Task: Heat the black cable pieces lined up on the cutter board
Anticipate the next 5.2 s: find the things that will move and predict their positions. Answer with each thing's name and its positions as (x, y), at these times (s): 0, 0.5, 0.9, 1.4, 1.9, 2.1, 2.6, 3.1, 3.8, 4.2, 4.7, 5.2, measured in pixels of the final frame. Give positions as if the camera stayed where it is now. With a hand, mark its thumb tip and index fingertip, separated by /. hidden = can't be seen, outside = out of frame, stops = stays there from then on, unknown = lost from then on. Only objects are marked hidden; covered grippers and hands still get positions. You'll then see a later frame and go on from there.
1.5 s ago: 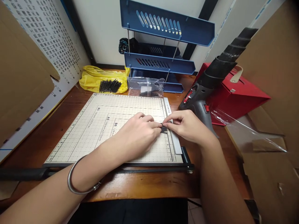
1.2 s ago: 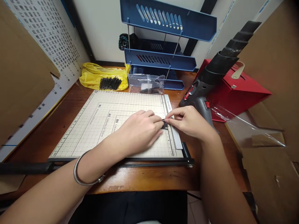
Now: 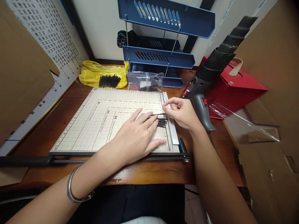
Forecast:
bunch of black cable pieces: (160, 122) (159, 122) (162, 125) (162, 124) (165, 129) (157, 124) (156, 124) (157, 123) (162, 125) (162, 124) stops
left hand: (165, 139)/(159, 120) (177, 145)/(165, 121) (176, 140)/(163, 115) (183, 145)/(164, 118) (182, 147)/(165, 119) (177, 158)/(165, 128) (178, 154)/(165, 129) (182, 151)/(166, 126) (177, 142)/(161, 121) (174, 129)/(162, 115) (158, 113)/(159, 119) (160, 115)/(160, 120)
right hand: (163, 109)/(162, 109) (168, 98)/(168, 99) (167, 96)/(168, 99) (167, 92)/(169, 103) (163, 93)/(171, 107) (163, 94)/(170, 107) (163, 96)/(170, 108) (162, 96)/(170, 108) (162, 96)/(170, 108) (164, 94)/(170, 108) (164, 95)/(167, 107) (164, 95)/(166, 107)

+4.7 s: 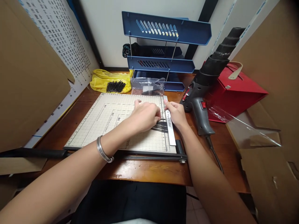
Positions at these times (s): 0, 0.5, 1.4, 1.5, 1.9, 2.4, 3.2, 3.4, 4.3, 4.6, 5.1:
bunch of black cable pieces: (159, 126) (159, 126) (156, 126) (156, 126) (156, 126) (158, 125) (159, 125) (157, 125) (155, 125) stops
left hand: (157, 116)/(158, 121) (159, 118)/(160, 122) (170, 146)/(163, 127) (172, 147)/(163, 127) (169, 142)/(164, 125) (164, 131)/(163, 133) (164, 131)/(163, 130) (170, 138)/(164, 127) (178, 150)/(167, 127) (179, 150)/(166, 124) (172, 146)/(166, 130)

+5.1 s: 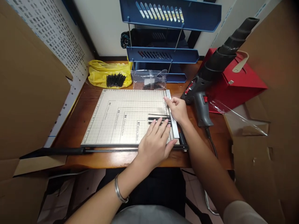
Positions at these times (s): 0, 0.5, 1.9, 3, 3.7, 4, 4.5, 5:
bunch of black cable pieces: (159, 119) (159, 121) (167, 122) stops
left hand: (176, 140)/(170, 125) (177, 141)/(171, 126) (175, 128)/(167, 115) (167, 128)/(167, 116) (167, 126)/(164, 115) (164, 126)/(164, 111) (163, 126)/(165, 114) (165, 128)/(165, 114)
right hand: (163, 97)/(171, 108) (165, 96)/(172, 108) (166, 95)/(172, 108) (165, 95)/(171, 108) (173, 107)/(177, 103) (169, 116)/(173, 111) (169, 117)/(170, 114) (187, 103)/(176, 91)

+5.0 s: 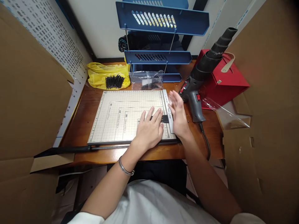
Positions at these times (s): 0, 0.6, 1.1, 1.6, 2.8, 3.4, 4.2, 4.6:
bunch of black cable pieces: (163, 119) (161, 119) (162, 118) (163, 118) (163, 119) (163, 119) (163, 119) (156, 119)
left hand: (163, 124)/(162, 111) (162, 125)/(160, 111) (160, 128)/(162, 112) (164, 130)/(162, 116) (165, 130)/(163, 116) unknown
right hand: (180, 101)/(172, 90) (172, 101)/(159, 93) (156, 104)/(151, 96) (168, 110)/(172, 102) (169, 114)/(170, 107) (167, 121)/(170, 112) (166, 113)/(166, 113) (166, 112)/(170, 106)

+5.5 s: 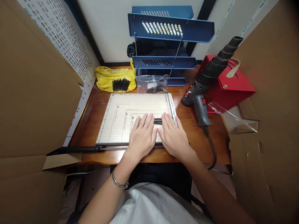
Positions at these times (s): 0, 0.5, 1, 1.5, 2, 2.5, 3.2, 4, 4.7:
bunch of black cable pieces: (158, 121) (160, 121) (159, 121) (159, 121) (157, 121) (157, 121) (157, 122) (161, 121) (168, 121)
left hand: (156, 129)/(155, 117) (158, 134)/(159, 121) (158, 134)/(160, 121) (158, 134)/(160, 121) (158, 134)/(155, 120) (158, 133)/(156, 120) (156, 129)/(155, 117) (160, 132)/(161, 118) (165, 132)/(166, 117)

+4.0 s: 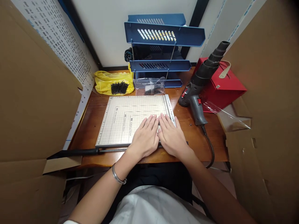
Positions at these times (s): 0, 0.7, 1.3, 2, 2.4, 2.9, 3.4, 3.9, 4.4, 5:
bunch of black cable pieces: (159, 122) (166, 122) (166, 121) (167, 121) (167, 122) (166, 122) (166, 122) (166, 123) (167, 122) (162, 121)
clear plastic sheet: (228, 116) (228, 116) (228, 116) (228, 116) (228, 116) (228, 116) (228, 116) (228, 116) (228, 116) (235, 119)
left hand: (158, 132)/(159, 119) (164, 132)/(163, 118) (164, 132)/(164, 118) (164, 133)/(164, 119) (164, 133)/(164, 119) (164, 132)/(165, 118) (164, 132)/(164, 118) (164, 132)/(164, 118) (165, 132)/(164, 117) (151, 129)/(146, 116)
right hand: (159, 129)/(159, 117) (172, 121)/(176, 108) (168, 122)/(171, 110) (169, 124)/(172, 111) (170, 125)/(172, 111) (166, 116)/(167, 105) (167, 117)/(167, 119) (172, 116)/(170, 112) (184, 114)/(184, 108) (203, 102)/(202, 106)

